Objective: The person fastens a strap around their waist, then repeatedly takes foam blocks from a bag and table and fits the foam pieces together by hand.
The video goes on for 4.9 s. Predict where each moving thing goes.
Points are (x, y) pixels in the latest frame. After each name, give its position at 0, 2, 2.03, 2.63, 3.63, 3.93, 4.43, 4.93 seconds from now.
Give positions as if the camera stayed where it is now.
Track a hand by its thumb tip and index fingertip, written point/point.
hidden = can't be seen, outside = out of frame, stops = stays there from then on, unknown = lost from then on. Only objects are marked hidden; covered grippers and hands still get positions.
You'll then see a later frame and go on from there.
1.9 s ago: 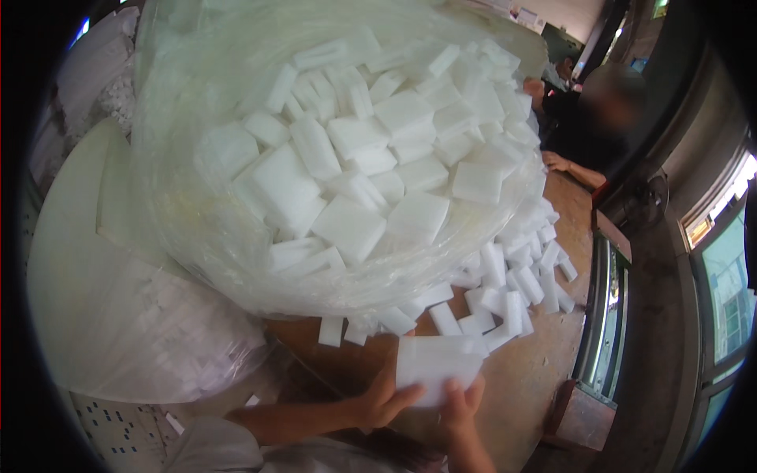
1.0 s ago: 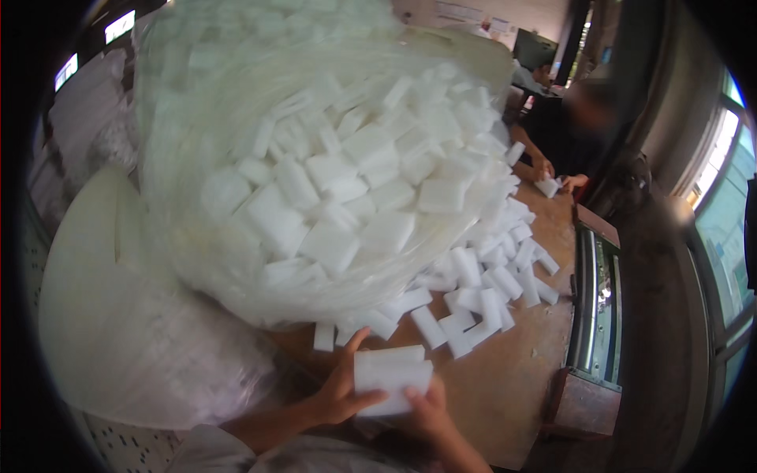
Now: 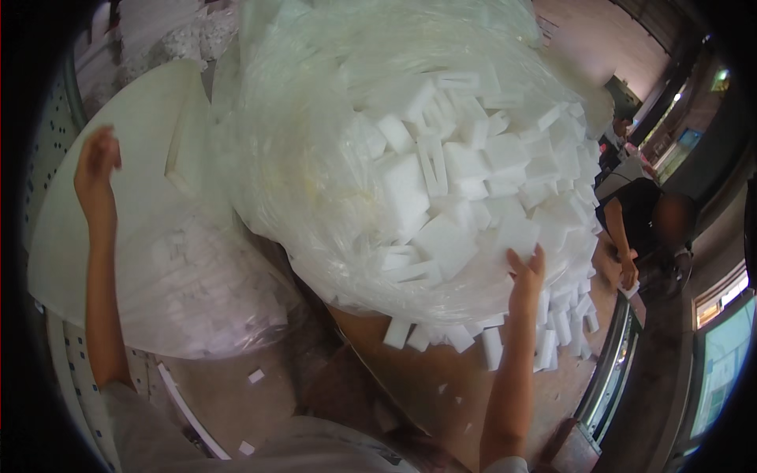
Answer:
slotted white foam block: (515, 240) (597, 381) (598, 382) (561, 392) (503, 375) (499, 384) (490, 385) (230, 255)
small white foam strip: hidden (457, 394) (457, 394) (484, 375) (470, 364) (463, 376) (458, 377) (208, 246)
left hand: (114, 145)/(115, 135) (449, 407)/(466, 385) (448, 407)/(464, 384) (486, 387)/(486, 367) (474, 380)/(480, 347) (478, 392)/(488, 355) (460, 415)/(463, 357) (168, 296)/(207, 253)
right hand: (509, 253)/(531, 241) (591, 395)/(600, 389) (590, 396)/(599, 391) (565, 395)/(557, 393) (490, 391)/(490, 379) (475, 406)/(477, 390) (489, 398)/(482, 384) (498, 384)/(515, 364)

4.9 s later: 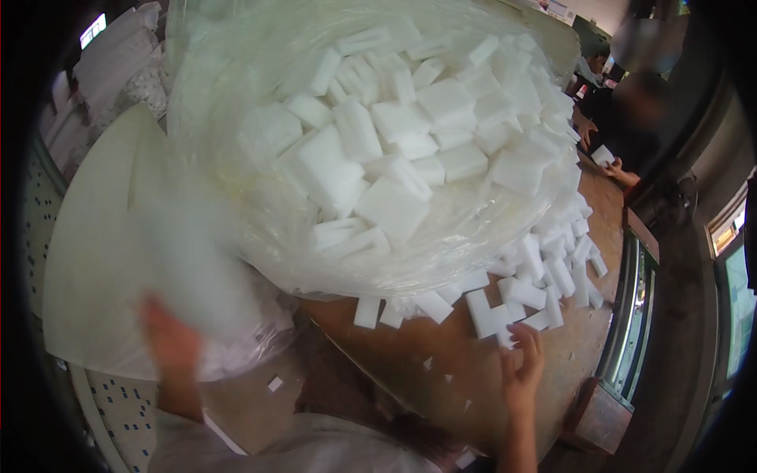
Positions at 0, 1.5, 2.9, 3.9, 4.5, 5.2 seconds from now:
slotted white foam block: (392, 210) (392, 210) (486, 398) (621, 322) (622, 373) (512, 338)
small white foam strip: (504, 325) (456, 359) (413, 421) (408, 353) (422, 353) (477, 332)
left hand: (144, 303)/(174, 261) (387, 387)/(385, 340) (456, 371)/(469, 399) (412, 372)/(413, 339) (406, 365)/(422, 335) (483, 336)/(482, 311)
right hand: (495, 352)/(513, 327) (473, 371)/(475, 349) (482, 420)/(491, 391) (618, 339)/(627, 329) (627, 378)/(627, 370) (533, 346)/(527, 335)

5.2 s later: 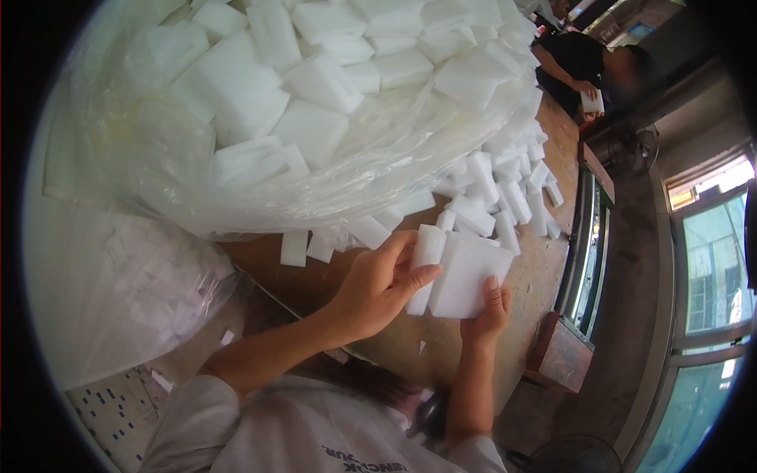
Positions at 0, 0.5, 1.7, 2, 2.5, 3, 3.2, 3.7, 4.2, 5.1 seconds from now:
slotted white foam block: (468, 276) (467, 290) (57, 246) hidden hidden hidden hidden hidden hidden hidden
small white foam strip: (425, 268) (429, 276) (44, 274) hidden hidden hidden hidden hidden hidden hidden
slotted white foam block: (322, 83) (322, 83) (322, 83) (322, 90) (466, 296) (457, 293) (579, 292) (571, 260) (577, 316) (433, 280)
small white foam strip: (369, 231) (369, 231) (369, 231) (369, 231) (369, 231) (376, 238) (402, 289) (392, 284) (407, 287) (398, 270)
left hand: (431, 272)/(428, 241) (435, 291)/(436, 250) (44, 306)/(51, 261) (124, 276)/(129, 245) (292, 297)/(293, 272) (359, 247)/(372, 227) (385, 287)/(407, 267) (381, 299)/(391, 270) (412, 304)/(402, 268) (407, 285)/(398, 259)
right hand: (489, 281)/(480, 267) (476, 307)/(476, 282) (426, 244)/(429, 205) (338, 104)/(348, 66) (486, 313)/(501, 293) (454, 313)/(464, 297) (564, 302)/(576, 302) (567, 273)/(574, 263) (579, 315)/(575, 312) (449, 280)/(443, 271)

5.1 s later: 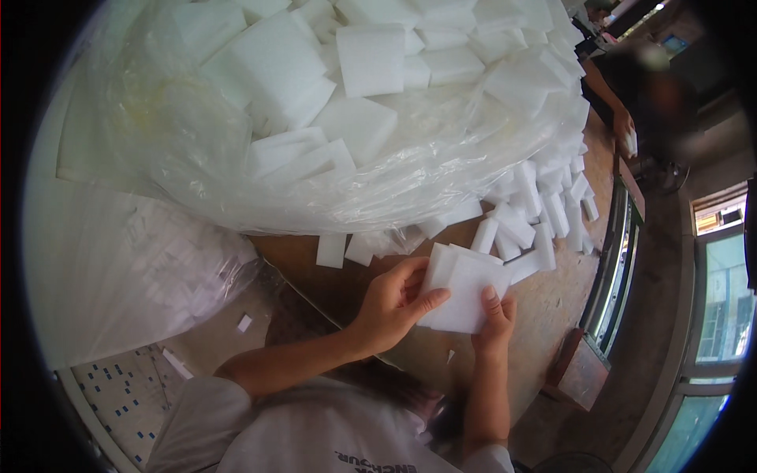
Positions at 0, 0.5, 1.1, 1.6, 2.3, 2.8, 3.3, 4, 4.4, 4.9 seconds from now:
slotted white foam block: (471, 291) (476, 313) (446, 321) hidden hidden hidden hidden hidden hidden hidden
small white foam strip: (436, 278) (429, 303) (407, 317) hidden hidden hidden hidden hidden hidden hidden
slotted white foam block: (371, 59) (371, 59) (371, 59) (371, 59) (371, 59) (475, 244) (467, 293) (607, 291) (596, 331) (494, 278)
small white foam strip: (484, 236) (484, 236) (484, 236) (480, 239) (269, 275) (335, 299) (392, 298) (379, 298) (399, 305) (442, 276)
left hand: (445, 295)/(437, 265) (440, 322)/(442, 257) (425, 352)/(397, 285) unknown
right hand: (485, 290)/(479, 280) (468, 334)/(465, 311) (457, 326)/(442, 319) (472, 251)/(502, 223) (422, 96)/(450, 58) (494, 268)/(519, 247) (452, 322)/(467, 308) (600, 305)/(607, 298) (601, 338)/(597, 330) (510, 283)/(504, 265)

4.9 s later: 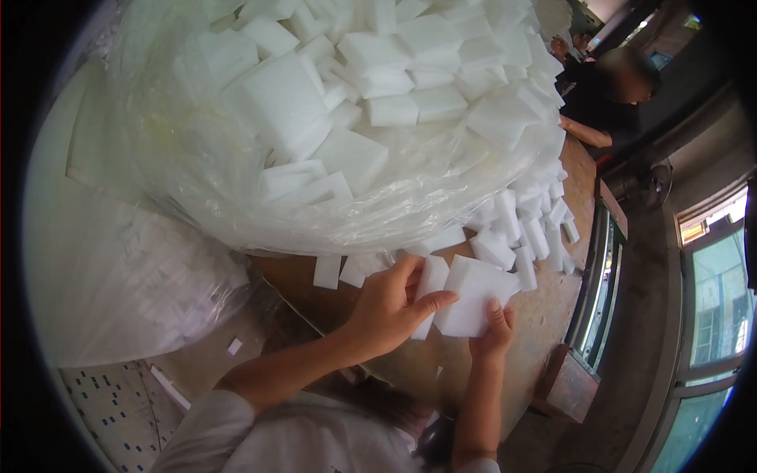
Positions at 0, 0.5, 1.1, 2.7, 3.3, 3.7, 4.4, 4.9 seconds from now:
slotted white foam block: (477, 297) (471, 308) (457, 322) hidden hidden hidden hidden hidden
small white foam strip: (428, 296) (435, 296) (417, 320) hidden hidden hidden hidden hidden
slotted white foam block: hidden hidden hidden hidden (460, 230) (488, 370) (549, 317) (589, 309)
small white foam strip: hidden hidden hidden (341, 276) (384, 299) (423, 365) (390, 318) (394, 311)
left hand: (445, 295)/(434, 272) (445, 307)/(437, 276) (431, 350)/(422, 295) (369, 280)/(367, 231) (413, 321)/(393, 256) (445, 396)/(462, 333) (396, 332)/(392, 305) (398, 326)/(398, 296)
right hand: (492, 302)/(487, 286) (474, 326)/(468, 309) (463, 337)/(454, 315) (447, 263)/(436, 231) (449, 272)/(484, 197) (479, 396)/(496, 343) (542, 336)/(548, 331) (585, 322)/(594, 315)

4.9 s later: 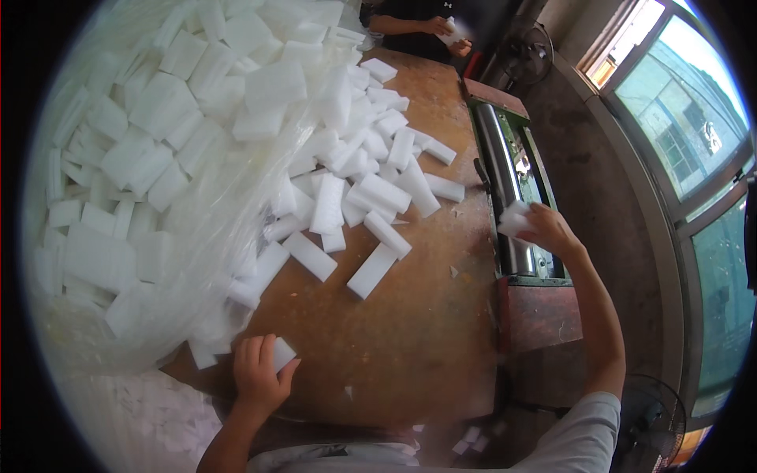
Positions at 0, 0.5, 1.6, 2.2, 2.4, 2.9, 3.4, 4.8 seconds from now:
slotted white foam block: (516, 220) (414, 297) (297, 370) (288, 365) (162, 405) hidden hidden hidden
small white foam strip: (279, 354) (287, 349) (262, 373) (257, 370) (129, 415) hidden hidden hidden
small white foam strip: (310, 257) (310, 257) (310, 257) (310, 257) (310, 257) (247, 284) (198, 380) (276, 373)
slotted white foam block: (151, 257) (151, 257) (151, 257) (151, 257) (151, 257) (151, 257) (169, 246) (332, 292)
left hand: (294, 364)/(273, 339) (293, 343)/(283, 320) (247, 388)/(248, 336) (266, 391)/(243, 334) (139, 430)/(118, 387) (191, 406)/(192, 354) (191, 398)/(184, 380) (279, 380)/(266, 357)
right hand: (520, 235)/(527, 222) (429, 294)/(417, 286) (313, 394)/(316, 361) (308, 368)/(303, 351) (308, 291)/(318, 251) (250, 331)/(235, 287) (176, 245)/(177, 206) (353, 314)/(348, 291)

